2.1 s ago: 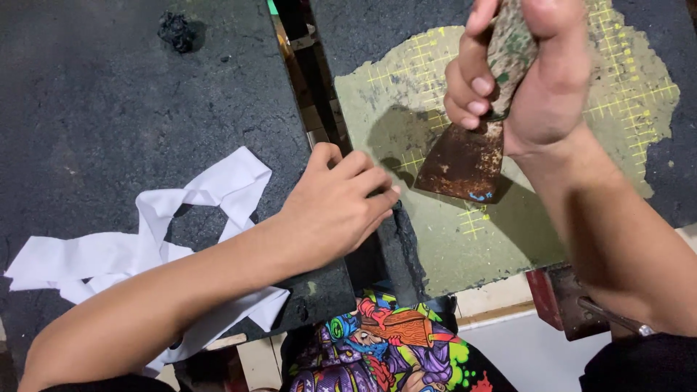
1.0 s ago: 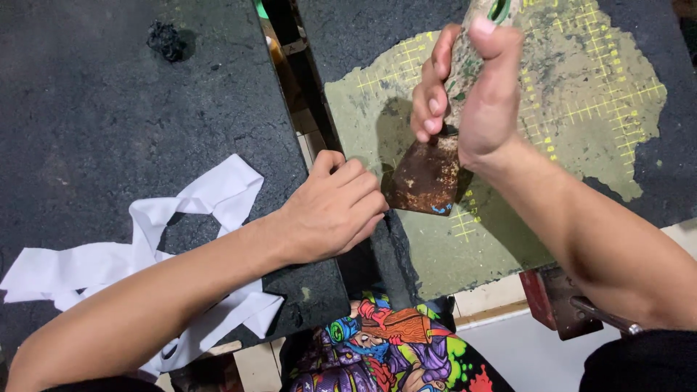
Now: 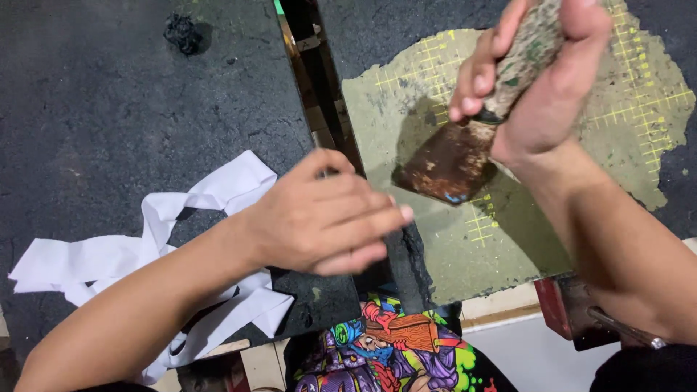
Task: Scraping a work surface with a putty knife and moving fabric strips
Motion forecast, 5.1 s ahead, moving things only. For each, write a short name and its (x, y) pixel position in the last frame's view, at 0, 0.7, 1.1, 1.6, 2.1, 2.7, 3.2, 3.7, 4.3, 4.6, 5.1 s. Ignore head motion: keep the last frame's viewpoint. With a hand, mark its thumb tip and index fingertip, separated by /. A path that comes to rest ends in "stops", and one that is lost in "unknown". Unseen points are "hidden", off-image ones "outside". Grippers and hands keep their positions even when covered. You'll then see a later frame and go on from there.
rusty putty knife with crusted green handle: (490, 109) (475, 114) (480, 105) (478, 119) (463, 114) (457, 107) (466, 108) (470, 117) (456, 115) (450, 118) (448, 122)
left hand: (389, 248)/(409, 217) (378, 202)/(380, 203) (382, 219)/(382, 210) (382, 218)/(384, 205) (379, 228)/(386, 201) (372, 217)/(378, 212) (374, 223)/(374, 214) (390, 212)/(368, 220) (370, 216)/(363, 198) (369, 223)/(380, 209) (362, 251)/(377, 218)
right hand: outside/(499, 49) (553, 10)/(470, 67) outside/(482, 46) (580, 22)/(476, 59) (478, 29)/(478, 9) (506, 2)/(478, 20) (494, 13)/(484, 42) (497, 18)/(476, 52) (510, 9)/(467, 42) (477, 23)/(452, 54) (458, 45)/(454, 41)

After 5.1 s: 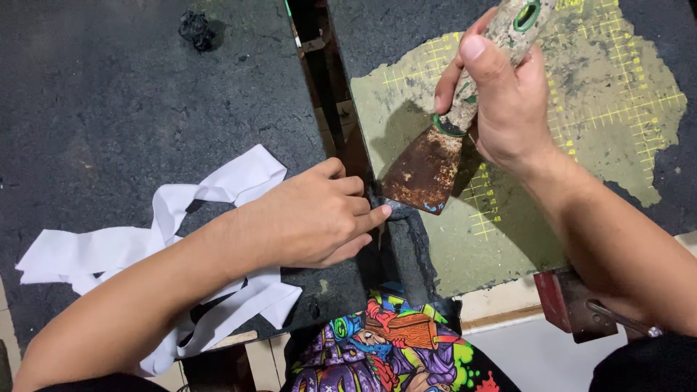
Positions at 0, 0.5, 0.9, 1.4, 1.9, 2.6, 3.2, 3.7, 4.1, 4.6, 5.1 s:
rusty putty knife with crusted green handle: (457, 114) (445, 113) (436, 113) (443, 112) (444, 109) (442, 111) (449, 108) (443, 114) (442, 113) (467, 107) (448, 118)
left hand: (370, 241)/(384, 210) (366, 246)/(382, 215) (367, 253)/(383, 222) (388, 192)/(352, 184) (388, 202)/(360, 200) (365, 186)/(357, 189) (387, 204)/(366, 212) (378, 199)/(366, 220) (380, 205)/(366, 219) (374, 219)/(363, 221) (381, 218)/(359, 211)
right hand: (470, 40)/(464, 37) (437, 39)/(422, 67) (423, 51)/(423, 63) (427, 73)/(422, 88) (417, 116)/(420, 117) (442, 57)/(426, 60) (503, 29)/(455, 51) (476, 28)/(432, 55) (462, 40)/(427, 66) (533, 10)/(482, 32) (473, 48)/(434, 69)

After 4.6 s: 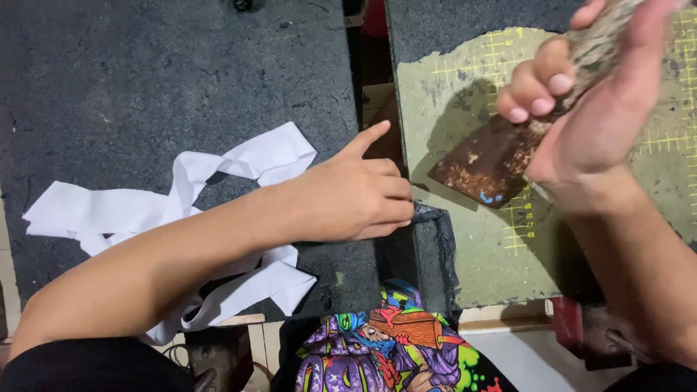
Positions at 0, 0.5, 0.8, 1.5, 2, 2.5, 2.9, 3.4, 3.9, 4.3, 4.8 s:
rusty putty knife with crusted green handle: (544, 111) (521, 121) (519, 123) (544, 113) (507, 122) (504, 121) (502, 121) (559, 103) (568, 117) (544, 121) (548, 138)
left hand: (405, 217)/(392, 216) (410, 215)/(387, 205) (414, 215)/(393, 204) (401, 226)/(386, 166) (430, 184)/(423, 163) (429, 189)/(410, 182) (430, 193)/(406, 185) (442, 175)/(441, 145) (448, 224)/(451, 211) (441, 211)/(426, 215) (442, 213)/(427, 223)
right hand: (668, 7)/(578, 28) (581, 44)/(510, 64) (574, 52)/(506, 70) (650, 8)/(553, 43) (556, 35)/(496, 61) (548, 48)/(493, 75) (537, 41)/(487, 77) outside/(586, 55) (646, 16)/(578, 34) (612, 37)/(570, 65) (612, 60)/(569, 89)

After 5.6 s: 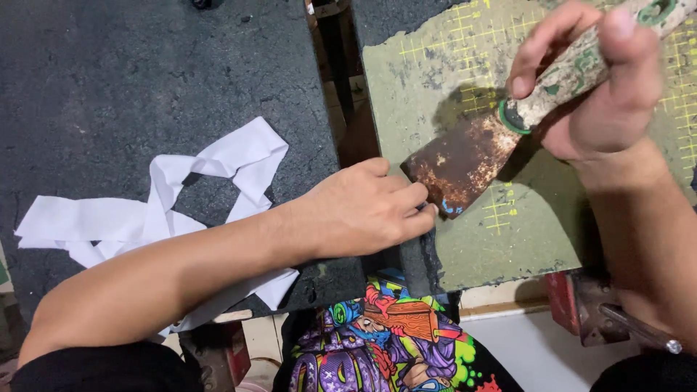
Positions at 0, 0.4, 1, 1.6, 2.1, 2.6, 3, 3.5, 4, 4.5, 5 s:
rusty putty knife with crusted green handle: (525, 110) (542, 118) (534, 124) (535, 125) (528, 123) (529, 135) (532, 126) (543, 136) (533, 137) (530, 136) (526, 134)
left hand: (415, 212)/(421, 209) (405, 209)/(414, 213) (396, 215)/(400, 217) (400, 221)/(416, 214) (400, 228)/(394, 219) (400, 230)/(393, 221) (408, 218)/(429, 206) (409, 209)/(424, 195) (421, 196)/(410, 195) (418, 243)/(420, 213) (430, 261)/(440, 257)
right hand: (612, 15)/(527, 53) (593, 56)/(567, 77) (573, 61)/(548, 83) (584, 41)/(553, 74) (578, 46)/(551, 77) (555, 69)/(534, 101) (573, 37)/(549, 79) (568, 62)/(546, 98) (565, 61)/(541, 90) (569, 54)/(541, 87) (569, 47)/(531, 58)

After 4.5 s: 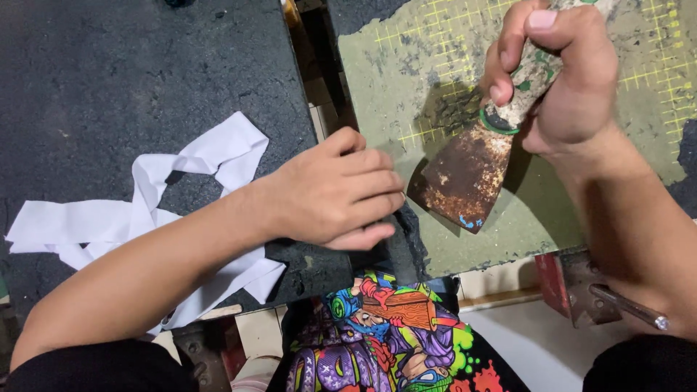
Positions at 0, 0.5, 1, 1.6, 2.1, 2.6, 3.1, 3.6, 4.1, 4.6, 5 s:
rusty putty knife with crusted green handle: (504, 112) (503, 111) (506, 106) (507, 110) (517, 92) (523, 92) (505, 82) (521, 96) (522, 95) (515, 104) (521, 96)
left hand: (398, 227)/(400, 197) (414, 246)/(424, 242) (419, 247)/(400, 251) (405, 265)/(418, 252) (400, 213)/(417, 190) (404, 196)/(398, 197) (387, 217)/(383, 207) (378, 224)/(408, 201) (390, 201)/(406, 180) (386, 197)/(390, 192) (404, 221)/(433, 180)
right hand: (536, 24)/(512, 61) (538, 19)/(503, 34) (550, 6)/(504, 30) outside/(519, 72) outside/(533, 38) outside/(529, 30) outside/(516, 9) outside/(513, 30) outside/(533, 17) (561, 47)/(485, 8) (547, 16)/(509, 5)

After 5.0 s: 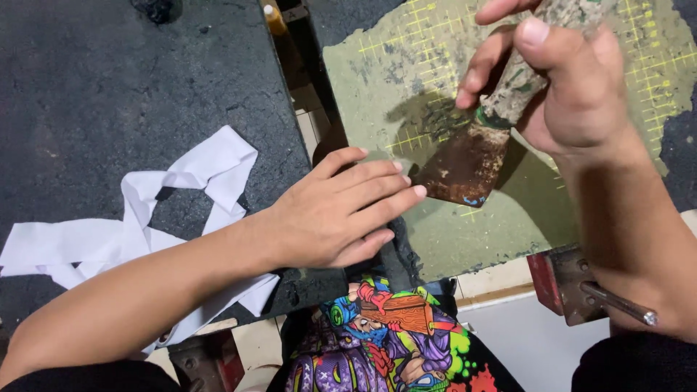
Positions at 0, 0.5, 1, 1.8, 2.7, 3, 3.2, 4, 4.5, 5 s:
rusty putty knife with crusted green handle: (502, 108) (516, 103) (498, 107) (520, 90) (514, 102) (516, 103) (511, 106) (525, 102) stops
left hand: (394, 232)/(421, 191) (403, 236)/(420, 214) (405, 226)/(396, 227) (397, 236)/(381, 242) (393, 259)/(406, 238) (397, 251)/(384, 256) (401, 255)/(380, 258) (388, 306)/(430, 272) (417, 300)/(404, 296) (394, 294)/(417, 263)
right hand: (522, 32)/(486, 21) (526, 34)/(522, 83) (480, 108)/(451, 54) (593, 17)/(497, 69) (537, 49)/(467, 75) (533, 48)/(467, 75) (526, 49)/(465, 76) outside/(529, 2) outside/(500, 20) (584, 4)/(504, 1)

